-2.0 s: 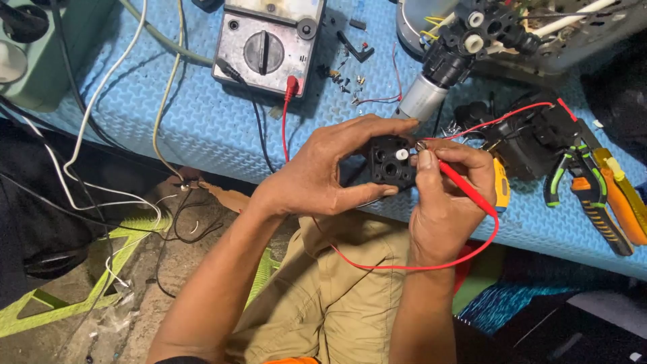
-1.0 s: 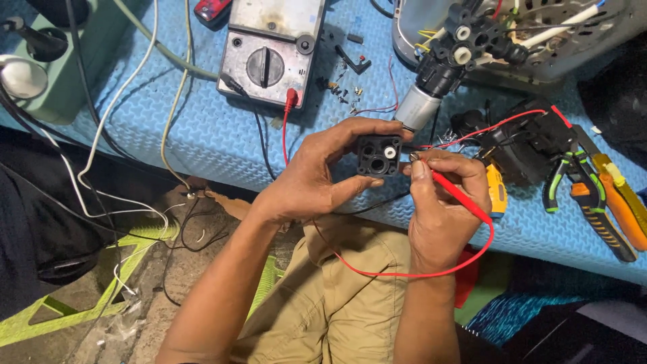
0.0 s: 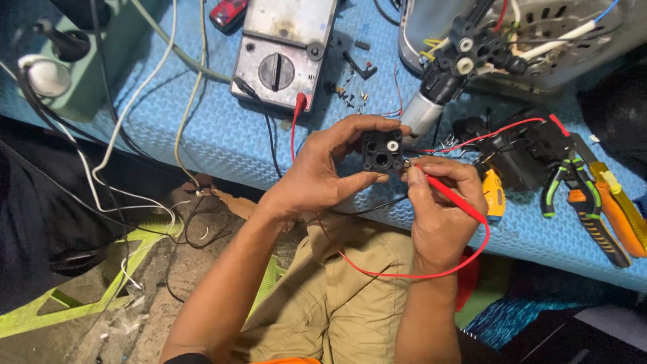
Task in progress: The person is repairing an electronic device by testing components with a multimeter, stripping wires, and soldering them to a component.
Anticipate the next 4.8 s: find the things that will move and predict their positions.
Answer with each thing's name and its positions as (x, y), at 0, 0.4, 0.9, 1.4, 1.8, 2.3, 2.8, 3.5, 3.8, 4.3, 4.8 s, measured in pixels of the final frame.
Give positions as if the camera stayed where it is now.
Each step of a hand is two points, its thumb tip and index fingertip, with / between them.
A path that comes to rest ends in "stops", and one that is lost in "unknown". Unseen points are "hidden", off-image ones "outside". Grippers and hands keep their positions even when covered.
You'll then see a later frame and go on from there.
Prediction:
black square plastic pump part: (382, 151) (370, 147) (372, 147) (371, 146) (371, 145) (370, 145) (372, 146) (392, 185) (408, 211) (405, 222) (388, 211)
red multimeter probe: (455, 198) (446, 200) (437, 200) (430, 201) (434, 205) (451, 222) (432, 284) (426, 322) stops
left hand: (386, 175)/(396, 127) (375, 169)/(383, 125) (379, 171)/(380, 121) (380, 171)/(379, 119) (379, 170)/(379, 119) (381, 171)/(382, 115) (380, 172)/(376, 123) (397, 210)/(409, 158) (406, 229)/(426, 182) (402, 239)/(423, 194) (380, 193)/(413, 190)
right hand: (415, 170)/(427, 173) (407, 169)/(416, 173) (404, 170)/(410, 173) (396, 177)/(400, 175) (403, 176)/(406, 175) (416, 186)/(428, 183) (409, 243)/(416, 243) (430, 253)/(435, 252) (422, 223)/(443, 216) (414, 227)/(424, 226) (562, 204)/(603, 196)

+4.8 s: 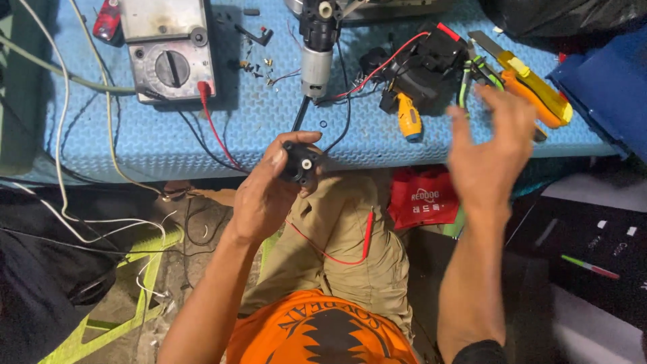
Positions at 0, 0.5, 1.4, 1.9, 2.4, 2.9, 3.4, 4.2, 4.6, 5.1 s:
black square plastic pump part: (298, 164) (300, 165) (301, 176) (301, 183) (301, 190) (299, 198) (246, 168) (257, 128) (265, 122) hidden
green and black cutting pliers: (477, 73) (472, 75) (361, 204) (345, 194) (350, 200) (343, 207) (418, 164) (478, 87) stops
left hand: (282, 151)/(316, 139) (275, 151)/(317, 140) (279, 179)/(312, 159) (289, 198)/(316, 166) (294, 209)/(319, 172) (302, 207)/(313, 184) (234, 163)/(248, 151) (268, 123)/(259, 109) (267, 108)/(260, 105) (256, 109)/(250, 109)
right hand: (451, 107)/(476, 90) (466, 82)/(481, 80) (338, 202)/(362, 210) (344, 186)/(361, 200) (361, 196)/(375, 217) (368, 201)/(369, 225) (389, 159)/(418, 160) (468, 90)/(478, 99) (470, 96)/(476, 101) (472, 94)/(475, 99)

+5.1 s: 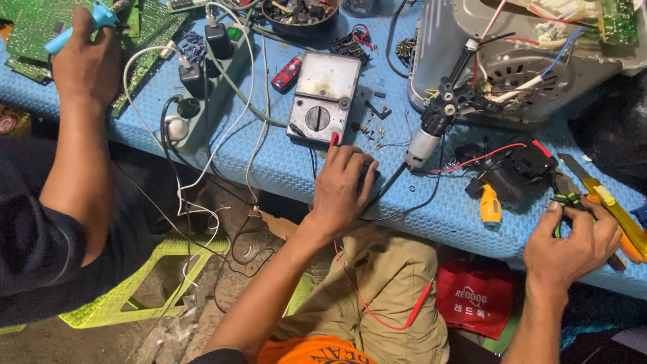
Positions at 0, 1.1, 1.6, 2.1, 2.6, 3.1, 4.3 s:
left hand: (374, 163)/(369, 162) (121, 43)/(125, 35) (116, 38)/(92, 7) outside outside (320, 1)/outside outside

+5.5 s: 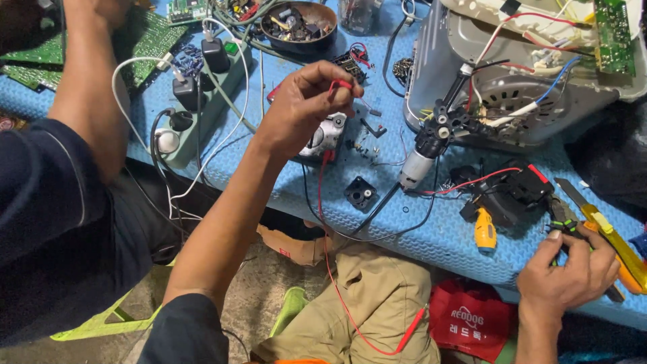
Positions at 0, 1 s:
short red wire piece: (339, 85) (320, 202)
left hand: (345, 95)/(348, 84) (322, 212)/(320, 200)

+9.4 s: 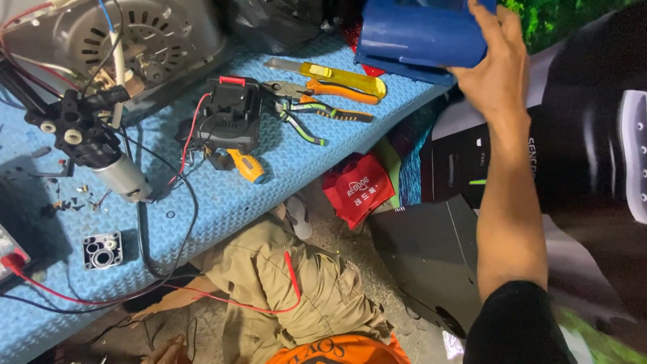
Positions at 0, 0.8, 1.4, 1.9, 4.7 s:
blue plastic cover with window: (423, 30) (403, 19) outside outside hidden
left hand: (189, 355)/(187, 332) (192, 346)/(191, 333) (196, 358)/(199, 343) (200, 362)/(198, 344) outside
right hand: (442, 60)/(474, 1) (398, 81)/(407, 23) (350, 67)/(350, 55) (362, 59)/(363, 43) unknown

